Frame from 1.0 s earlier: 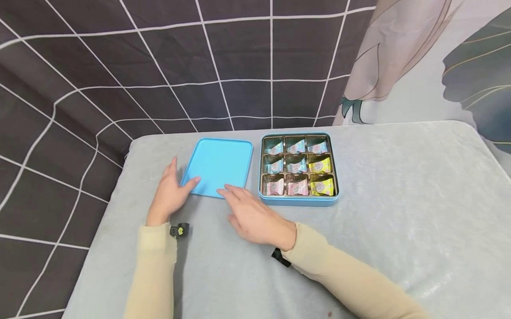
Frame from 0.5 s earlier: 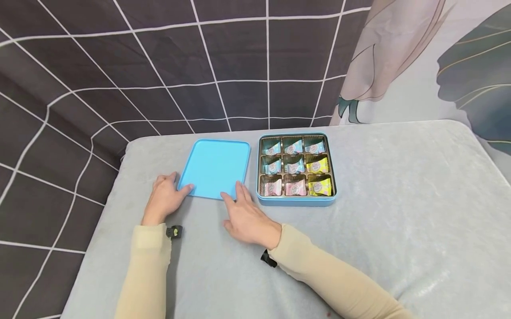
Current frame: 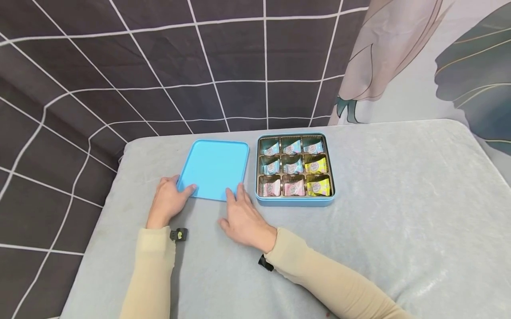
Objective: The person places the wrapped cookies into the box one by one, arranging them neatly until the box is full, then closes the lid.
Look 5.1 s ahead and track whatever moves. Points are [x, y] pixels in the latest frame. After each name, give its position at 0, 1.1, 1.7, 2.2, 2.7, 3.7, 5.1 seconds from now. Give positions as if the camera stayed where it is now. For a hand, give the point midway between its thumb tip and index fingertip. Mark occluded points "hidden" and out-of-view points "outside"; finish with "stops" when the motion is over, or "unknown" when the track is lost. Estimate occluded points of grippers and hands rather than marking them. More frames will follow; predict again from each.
light blue square tin lid: [213, 169] [211, 165] [211, 161] [218, 157] [230, 156] [227, 153] [252, 147]
left hand: [186, 181] [172, 171] [174, 165] [196, 165] [217, 165] [223, 169] [224, 163]
right hand: [226, 203] [225, 199] [215, 183] [210, 148] [217, 140] [229, 145] [286, 133]

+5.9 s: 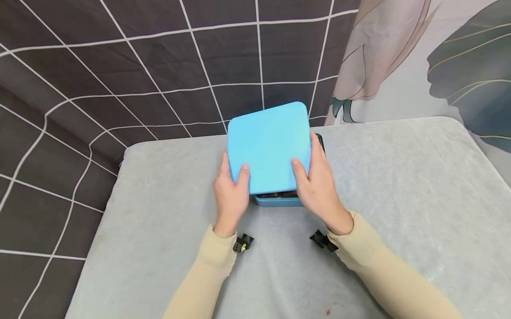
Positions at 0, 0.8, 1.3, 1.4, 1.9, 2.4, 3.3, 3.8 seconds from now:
light blue square tin lid: [269, 149] [286, 158] [289, 162] stops
left hand: [237, 157] [261, 162] [264, 165] [264, 165] [266, 166] stops
right hand: [308, 143] [323, 153] [324, 157] [324, 158] unknown

